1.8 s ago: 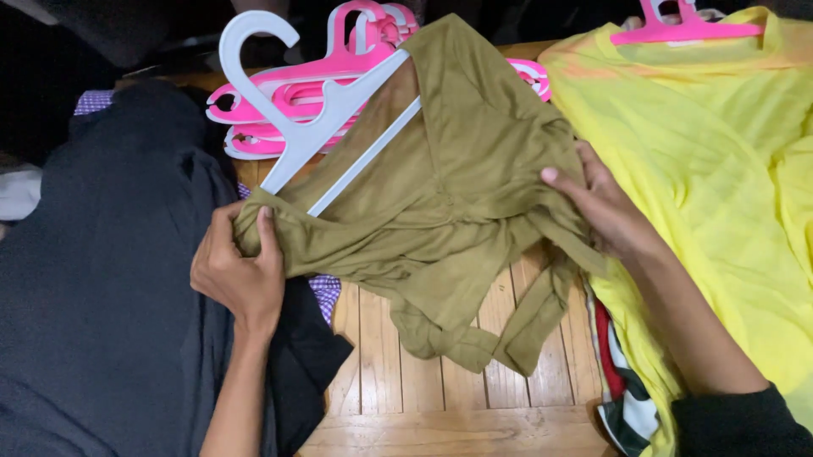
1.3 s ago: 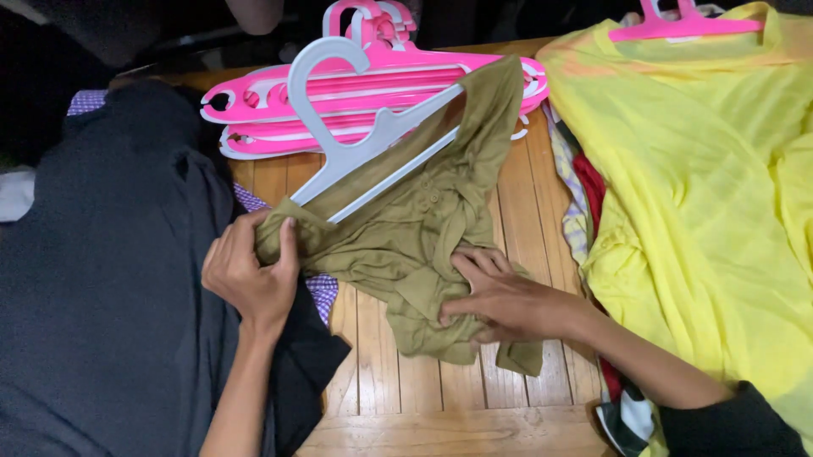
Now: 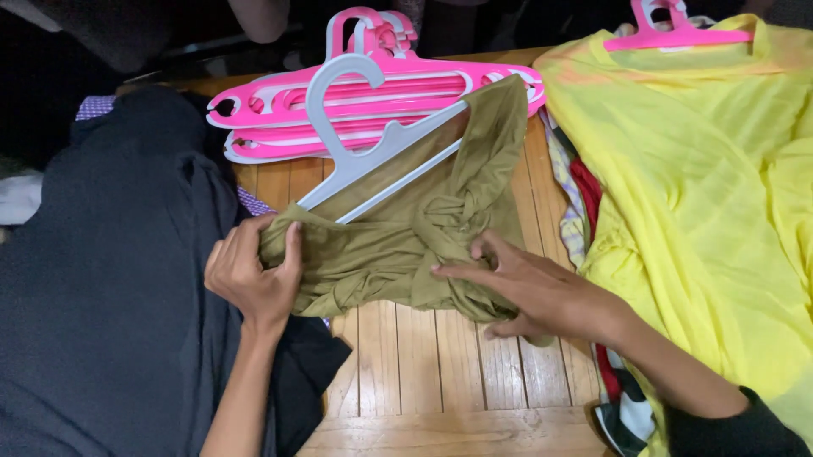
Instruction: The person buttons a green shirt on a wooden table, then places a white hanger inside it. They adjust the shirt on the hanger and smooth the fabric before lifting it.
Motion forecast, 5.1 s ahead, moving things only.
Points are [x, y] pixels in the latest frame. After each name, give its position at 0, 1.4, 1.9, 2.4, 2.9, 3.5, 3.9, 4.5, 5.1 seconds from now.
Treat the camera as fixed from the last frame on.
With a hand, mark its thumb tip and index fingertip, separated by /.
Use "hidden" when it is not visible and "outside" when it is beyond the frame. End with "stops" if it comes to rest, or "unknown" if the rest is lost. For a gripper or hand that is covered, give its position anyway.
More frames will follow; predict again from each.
olive green shirt: [413, 241] [448, 224] [441, 259] [442, 262] [450, 268] outside [790, 180] [674, 160] [707, 143]
white plastic hanger: [375, 159] [412, 193] [418, 202] [418, 201] [415, 232] [778, 140] outside [688, 25] [668, 44]
left hand: [291, 216]/[277, 225] [321, 230]/[306, 236] [327, 235]/[319, 233] [304, 240]/[312, 232] [297, 251]/[298, 240] [591, 189]/[587, 165] [686, 48]/[679, 30] [579, 47]/[588, 38] [671, 146]/[646, 136]
right hand: [494, 330]/[437, 271] [564, 158]/[592, 103] [538, 185]/[550, 138] [529, 297]/[548, 160] [578, 244]/[570, 220] outside outside outside outside

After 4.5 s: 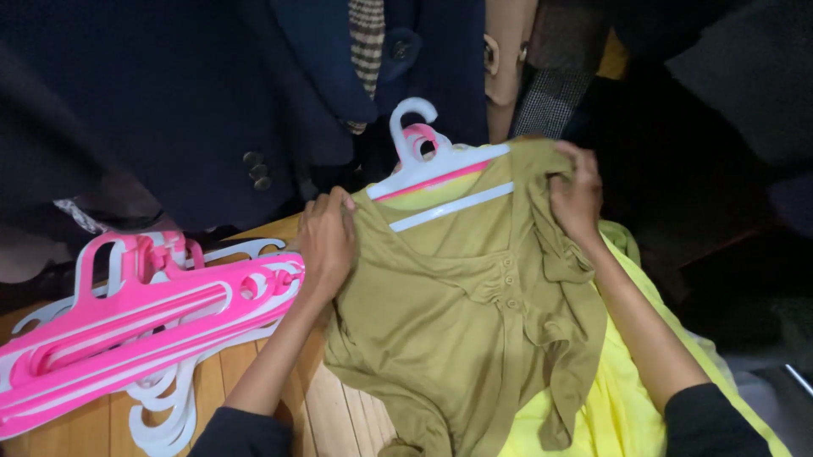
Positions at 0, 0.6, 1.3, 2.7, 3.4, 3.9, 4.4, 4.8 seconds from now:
olive green shirt: [464, 298] [461, 305] [469, 333] [483, 347] [498, 349] [501, 363] [509, 381] [501, 363]
left hand: [345, 216]/[346, 211] [410, 340]/[394, 326] outside outside outside outside outside outside
right hand: [559, 179]/[559, 142] [559, 203]/[583, 177] [598, 371]/[587, 366] [640, 414]/[606, 387] outside/[520, 433] outside/[598, 451] [624, 423]/[629, 405] [674, 397]/[660, 391]

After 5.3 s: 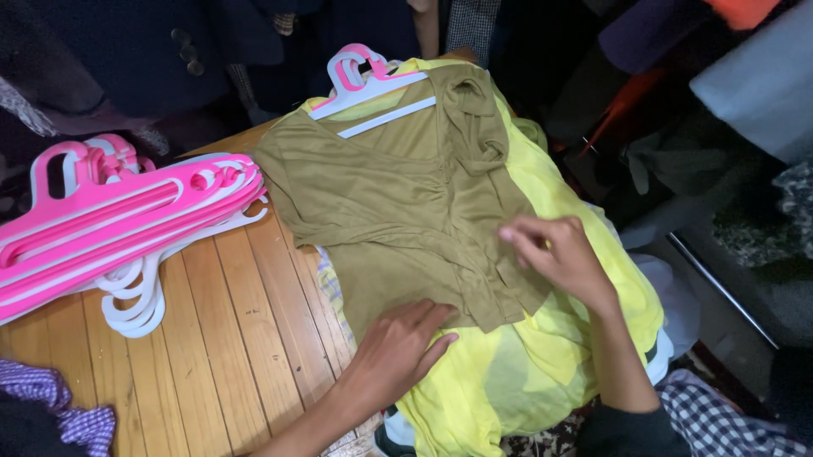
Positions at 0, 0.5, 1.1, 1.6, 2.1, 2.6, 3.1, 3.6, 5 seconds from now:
left hand: [456, 337]/[453, 312] [446, 296]/[439, 255] [444, 294]/[426, 258] [454, 247]/[475, 196] [470, 279]/[468, 276] [442, 260]/[456, 230] [476, 300]/[467, 276] [431, 287]/[413, 236] [351, 144]/[334, 123]
right hand: [506, 233]/[501, 249] [466, 180]/[478, 146] [511, 192]/[518, 230] [517, 171]/[514, 158] [548, 156]/[548, 161] [515, 170]/[525, 162] [495, 176]/[499, 183] [469, 194]/[474, 154] [421, 109]/[437, 88]

